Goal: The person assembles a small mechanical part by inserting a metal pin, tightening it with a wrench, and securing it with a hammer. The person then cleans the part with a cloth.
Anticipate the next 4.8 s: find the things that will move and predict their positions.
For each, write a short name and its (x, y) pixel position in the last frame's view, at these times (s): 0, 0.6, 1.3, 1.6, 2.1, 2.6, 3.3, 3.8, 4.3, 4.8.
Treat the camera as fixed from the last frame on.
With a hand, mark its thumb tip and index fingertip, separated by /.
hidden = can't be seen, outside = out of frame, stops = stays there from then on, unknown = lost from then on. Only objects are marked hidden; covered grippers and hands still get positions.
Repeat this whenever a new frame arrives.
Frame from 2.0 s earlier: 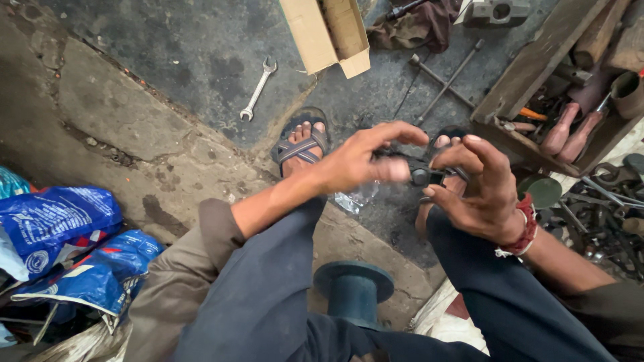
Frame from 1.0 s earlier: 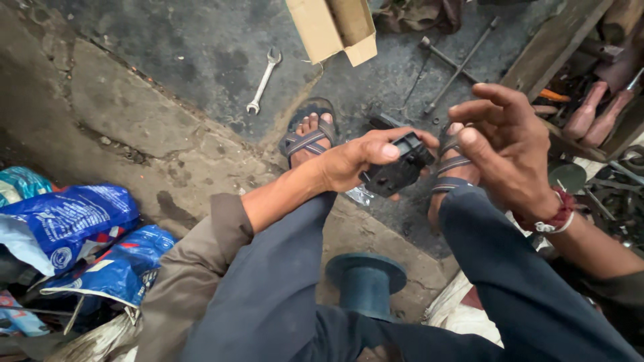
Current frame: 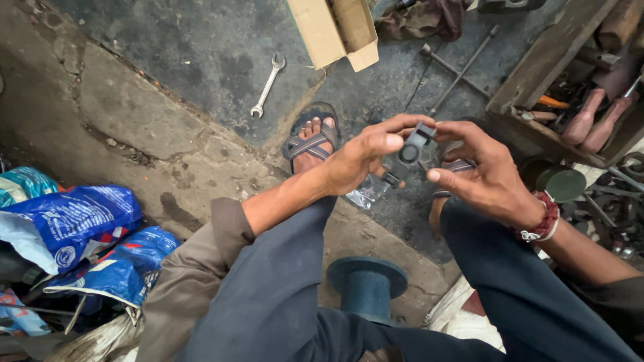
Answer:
black bicycle pedal: (406, 153) (400, 155) (405, 150) (439, 142) (435, 145) (439, 137) stops
left hand: (394, 141)/(429, 122) (390, 148)/(424, 126) (409, 149)/(415, 118) (394, 127)/(401, 125) (385, 121)/(383, 150) (382, 121)/(375, 148) (377, 120)/(371, 148) (379, 121)/(372, 149) (378, 123)/(373, 150) (382, 125)/(373, 151)
right hand: (430, 179)/(436, 126) (427, 185)/(428, 136) (389, 197)/(424, 112) (432, 179)/(467, 100) (441, 184)/(461, 119) (498, 135)/(494, 104) (458, 169)/(488, 107) (488, 140)/(482, 121) (446, 176)/(476, 113) (479, 148)/(489, 104)

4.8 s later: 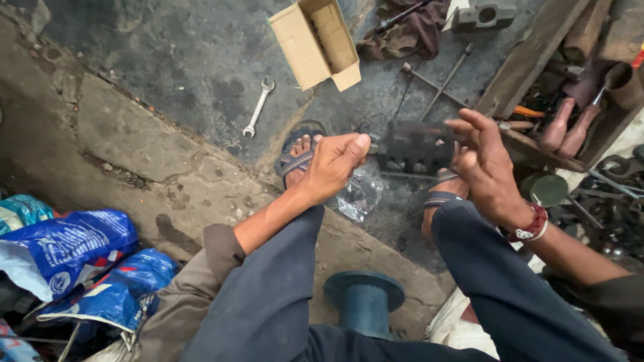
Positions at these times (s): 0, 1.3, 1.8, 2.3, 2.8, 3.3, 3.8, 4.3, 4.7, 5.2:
black bicycle pedal: (416, 149) (340, 147) (342, 143) (337, 155) (351, 171) (371, 175) (375, 172) (375, 166) (373, 170) (372, 180)
dirty maroon cloth: (406, 32) (414, 3) (424, 63) (435, 114) (430, 175) (390, 152) (396, 139) (403, 158) (445, 133) (409, 136)
black metal axle rod: (399, 16) (399, 16) (415, 45) (412, 55) stops
left hand: (366, 139)/(359, 164) (345, 158)/(338, 120) (350, 158)/(340, 111) (329, 162)/(350, 123) (339, 186)/(384, 135) (384, 216)/(389, 151) (394, 212)/(388, 149) (392, 205)/(393, 147) (397, 201)/(387, 144) (397, 210)/(394, 158)
right hand: (456, 157)/(462, 116) (420, 53)/(441, 44) (458, 89)/(460, 81) (502, 170)/(497, 160) (457, 157)/(440, 156) (404, 167)/(397, 142) (408, 167)/(405, 155) (415, 127)/(412, 131) (506, 105)/(509, 101) (404, 161)/(395, 154)

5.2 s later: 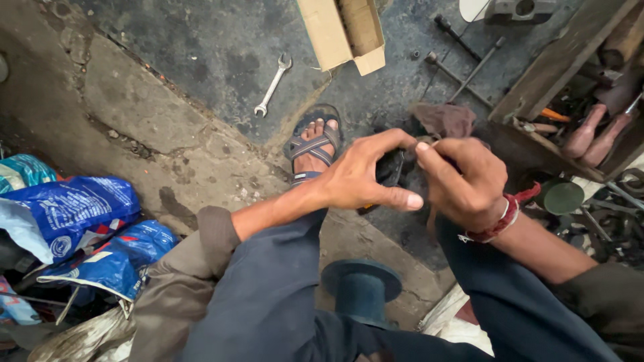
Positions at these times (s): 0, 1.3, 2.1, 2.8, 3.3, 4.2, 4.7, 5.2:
black bicycle pedal: (390, 171) (379, 175) (387, 181) (380, 190) (392, 185) (399, 178) (397, 181) (389, 196)
dirty maroon cloth: (443, 126) (442, 160) (437, 140) (426, 145) (416, 133) (423, 135) (414, 131) (415, 143)
left hand: (415, 205)/(416, 150) (386, 211)/(412, 161) (404, 222)/(417, 162) (389, 229)/(417, 185) (403, 233)/(416, 164) (410, 199)/(413, 149) (409, 200)/(411, 150) (402, 234)/(419, 180)
right hand: (426, 154)/(419, 145) (461, 161)/(467, 151) (432, 179)/(417, 164) (452, 165)/(443, 160) (433, 180)/(437, 161) (434, 162)/(440, 157) (429, 168)/(417, 156) (435, 194)/(429, 186)

